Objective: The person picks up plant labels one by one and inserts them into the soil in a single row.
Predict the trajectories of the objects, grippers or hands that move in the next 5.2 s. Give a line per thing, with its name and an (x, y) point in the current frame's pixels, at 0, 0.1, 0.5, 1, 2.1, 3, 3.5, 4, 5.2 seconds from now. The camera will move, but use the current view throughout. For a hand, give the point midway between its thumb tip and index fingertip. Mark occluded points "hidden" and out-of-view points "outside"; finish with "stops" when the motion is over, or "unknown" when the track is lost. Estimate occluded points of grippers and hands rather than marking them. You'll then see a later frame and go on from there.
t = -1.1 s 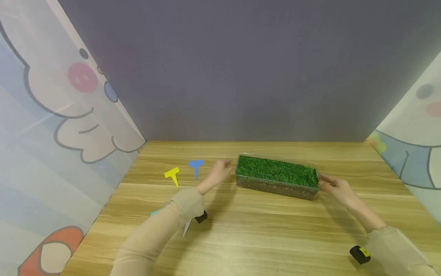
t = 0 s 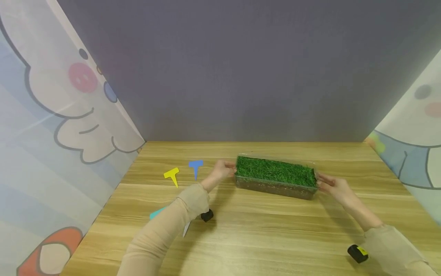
left hand: (236, 169) (236, 169) (235, 169) (235, 169) (234, 171) (233, 171) (233, 171) (222, 177) (209, 193)

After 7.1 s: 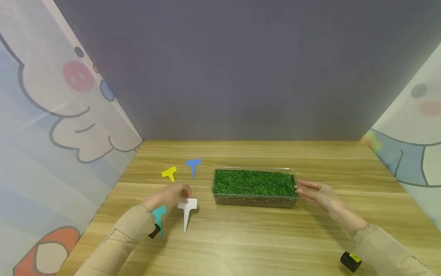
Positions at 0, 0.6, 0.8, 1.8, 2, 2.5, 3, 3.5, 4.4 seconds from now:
white T-shaped plant label: (187, 208) (190, 196) (194, 189) (239, 170) (244, 168) (260, 166) (275, 165) (283, 168) (286, 174)
left hand: (186, 205) (186, 194) (189, 186) (238, 167) (244, 166) (261, 162) (278, 161) (287, 164) (292, 171)

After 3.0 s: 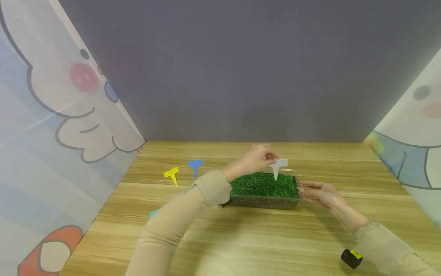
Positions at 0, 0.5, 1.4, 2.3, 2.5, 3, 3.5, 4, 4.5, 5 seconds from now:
white T-shaped plant label: (277, 166) (285, 169) (287, 175) (287, 179) stops
left hand: (279, 162) (289, 165) (294, 172) (292, 179) (292, 180) (291, 179) (292, 180) (290, 178) (280, 176) (262, 175)

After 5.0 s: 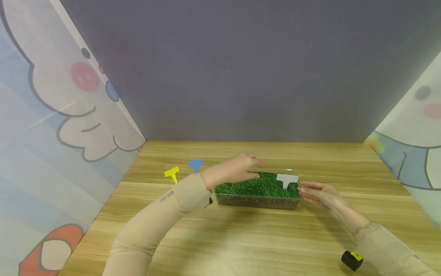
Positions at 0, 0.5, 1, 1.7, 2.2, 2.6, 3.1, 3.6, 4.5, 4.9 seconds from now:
teal T-shaped plant label: (161, 216) (161, 216) (161, 216) (161, 216) (161, 216) (161, 216) (161, 216) (161, 216) (166, 210) (167, 208)
left hand: (263, 175) (244, 173) (214, 170) (189, 180) (176, 190) (172, 198) (164, 210) (161, 216) (161, 220) (159, 220)

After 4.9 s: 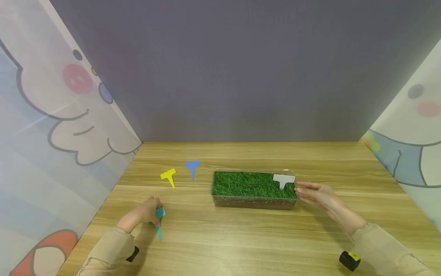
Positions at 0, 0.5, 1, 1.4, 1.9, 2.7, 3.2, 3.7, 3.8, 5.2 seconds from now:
teal T-shaped plant label: (158, 216) (158, 216) (159, 218) (163, 214) (169, 209) (190, 190) (204, 182) (217, 175) (221, 173) (256, 174)
left hand: (156, 223) (155, 223) (157, 218) (162, 213) (169, 208) (190, 189) (204, 181) (218, 174) (222, 172) (260, 174)

